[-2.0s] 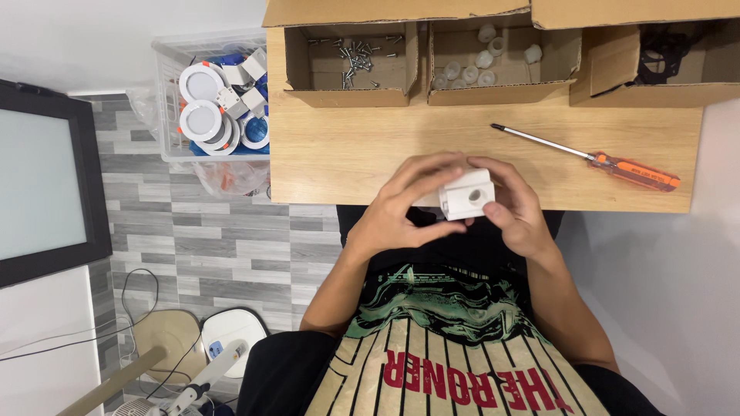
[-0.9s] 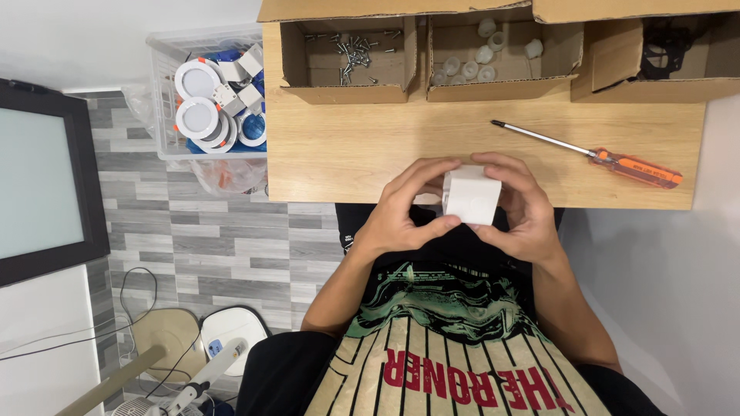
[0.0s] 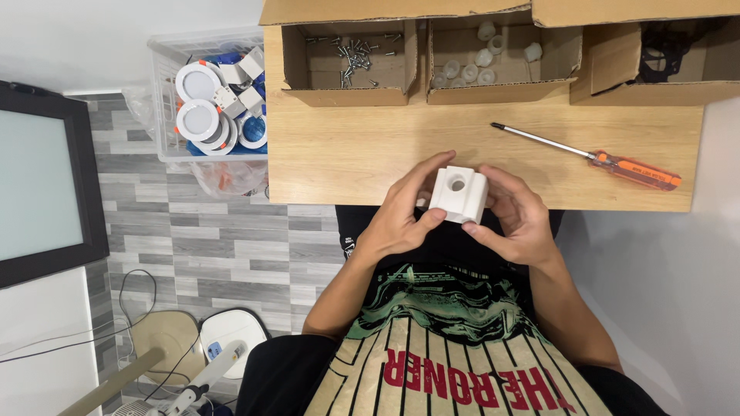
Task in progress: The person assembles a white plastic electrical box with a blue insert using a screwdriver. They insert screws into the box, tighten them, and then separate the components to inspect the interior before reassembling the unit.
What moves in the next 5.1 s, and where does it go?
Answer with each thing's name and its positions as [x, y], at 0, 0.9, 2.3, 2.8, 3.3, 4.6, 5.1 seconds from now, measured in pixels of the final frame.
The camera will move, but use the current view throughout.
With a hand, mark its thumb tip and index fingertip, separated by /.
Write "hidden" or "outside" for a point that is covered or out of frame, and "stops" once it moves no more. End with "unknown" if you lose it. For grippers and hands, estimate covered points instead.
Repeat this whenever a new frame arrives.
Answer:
left hand: [447, 211]/[451, 151] [466, 233]/[447, 157] [461, 234]/[445, 154] [464, 227]/[449, 163] [445, 223]/[444, 154] [455, 197]/[448, 165] [446, 194]/[441, 166]
right hand: [466, 229]/[484, 167] [479, 218]/[486, 166] [463, 229]/[482, 175] [481, 225]/[478, 170] [470, 222]/[485, 172] unknown

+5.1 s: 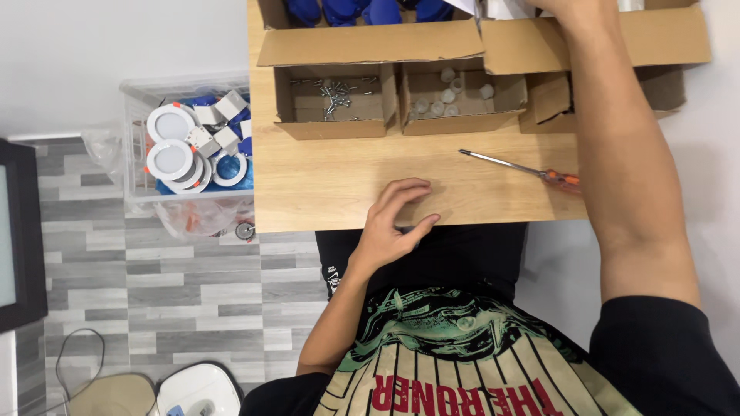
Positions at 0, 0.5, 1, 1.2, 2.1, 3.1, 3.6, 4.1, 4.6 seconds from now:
white electrical box with blue insert: hidden [211, 154] [211, 154] [218, 158] [305, 285] [422, 269] [428, 264] [428, 253] [437, 254]
left hand: [434, 217]/[428, 192] [253, 203]/[263, 178] [228, 170]/[213, 144] [250, 170]/[243, 145] [357, 270]/[347, 239] [447, 249]/[433, 234] [440, 248]/[439, 232] [437, 248]/[425, 235] [436, 244]/[445, 230]

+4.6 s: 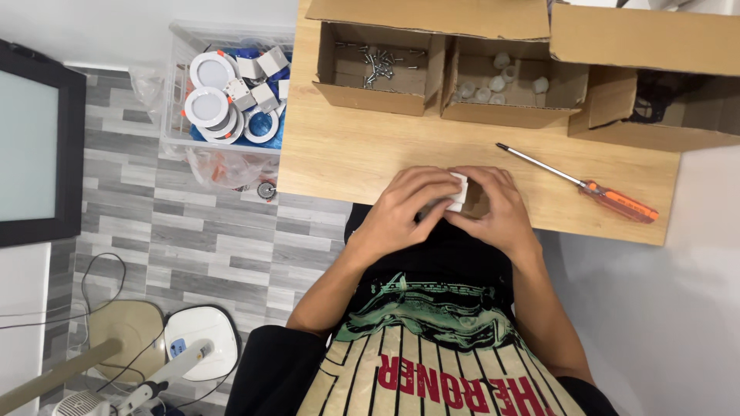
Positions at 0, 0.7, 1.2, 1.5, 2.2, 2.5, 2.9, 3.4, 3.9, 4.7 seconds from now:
white electrical box with blue insert: [449, 194] [445, 194] [444, 192] [449, 198] [442, 167] stops
orange-handled screwdriver: [583, 185] [583, 185] [583, 185] [583, 185] [587, 201] [559, 227] [547, 229] [543, 236] [534, 238] [535, 237]
white plastic cable gland cap: [457, 188] [454, 163] [472, 69] stops
left hand: [450, 202]/[462, 188] [463, 174]/[465, 166] [477, 138]/[487, 133] [446, 201]/[462, 209] [450, 196]/[447, 154] [460, 199]/[449, 159] [461, 199]/[449, 158] [464, 203]/[449, 156] [462, 203]/[448, 156] [459, 199]/[446, 154]
right hand: [445, 211]/[459, 170] [444, 211]/[462, 171] [443, 216]/[461, 173] [531, 212]/[563, 184] [614, 221]/[632, 220] [599, 242]/[607, 234] [587, 242]/[594, 235] [593, 238]/[574, 242] [576, 240]/[555, 255] [577, 243]/[564, 236]

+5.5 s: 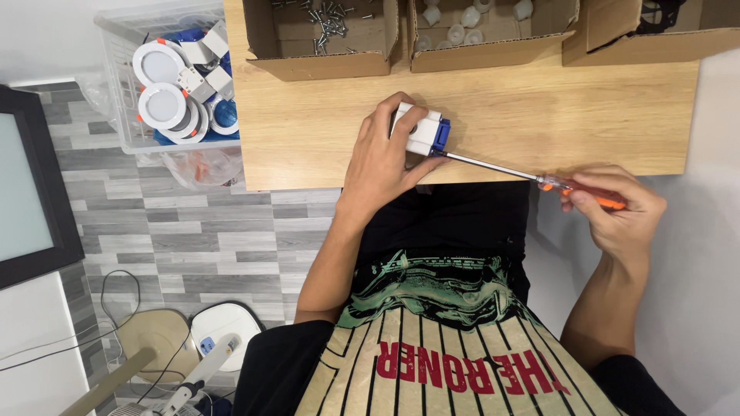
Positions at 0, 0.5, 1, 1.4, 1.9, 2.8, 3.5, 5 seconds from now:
orange-handled screwdriver: [540, 179] [540, 181] [538, 180] [543, 182] [542, 182] [540, 183] [539, 185] [559, 188]
left hand: [445, 157]/[422, 110] [446, 158]/[423, 110] [444, 158]/[423, 111] [445, 158]/[423, 112] [443, 158]/[423, 112] [444, 156]/[422, 110] [443, 155]/[420, 109] [448, 162]/[446, 156]
right hand: [569, 191]/[575, 179] [588, 175]/[571, 181] [589, 178]/[570, 174] [569, 199]/[582, 186] [574, 198]/[582, 188] [574, 201]/[579, 175] [590, 183]/[574, 184] [586, 209]/[606, 201]

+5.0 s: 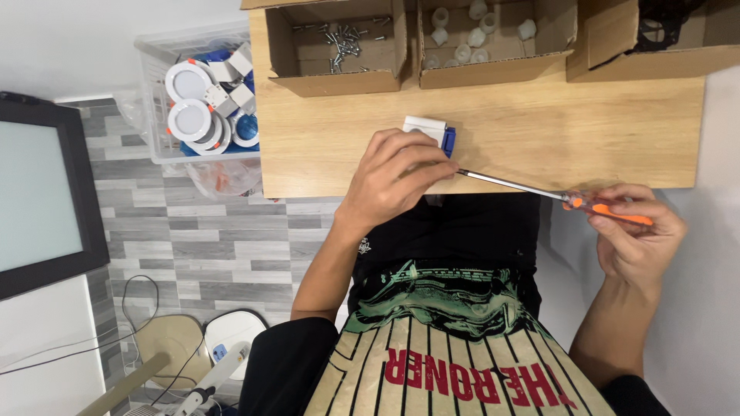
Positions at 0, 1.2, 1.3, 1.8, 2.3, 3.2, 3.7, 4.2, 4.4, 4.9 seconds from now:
white electrical box with blue insert: [429, 136] [432, 147] [432, 147] [432, 156] stops
orange-handled screwdriver: [564, 199] [585, 188] [582, 184] [557, 191] [551, 193] [548, 196] [545, 199] stops
left hand: [452, 171]/[450, 165] [454, 175]/[441, 131] [451, 172]/[441, 140] [458, 184]/[451, 150] stops
right hand: [593, 220]/[612, 212] [642, 210]/[642, 193] [629, 210]/[638, 193] [603, 202]/[612, 196] [618, 194]/[593, 192] [586, 203]/[596, 186] [596, 196]/[582, 194] [602, 200]/[585, 191] [590, 205]/[586, 197] [591, 199]/[575, 195]

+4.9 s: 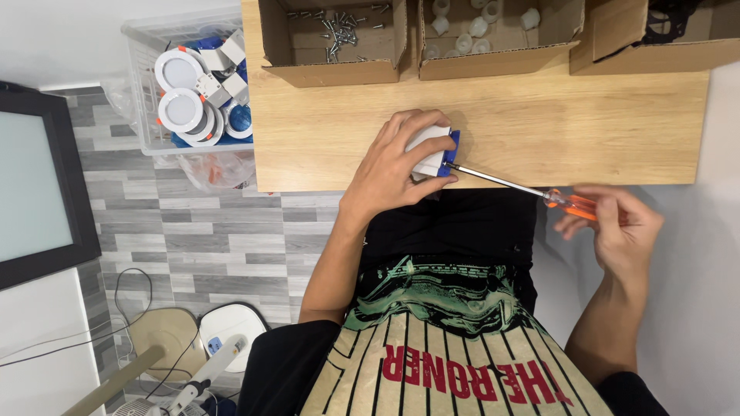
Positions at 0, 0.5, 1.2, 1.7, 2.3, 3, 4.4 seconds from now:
orange-handled screwdriver: [546, 196] [551, 192] [550, 192] [553, 194] [554, 193] [549, 195] [572, 185]
left hand: [458, 177]/[452, 148] [459, 176]/[453, 148] [450, 173]/[452, 148] [445, 167]/[452, 148] [445, 168]/[452, 147] [445, 167]/[449, 147] [348, 39]/[336, 49]
right hand: [593, 195]/[577, 191] [577, 217]/[595, 198] [586, 210]/[590, 189] [576, 218]/[599, 195] [578, 218]/[599, 197] [587, 203]/[586, 186] [612, 207]/[624, 202]

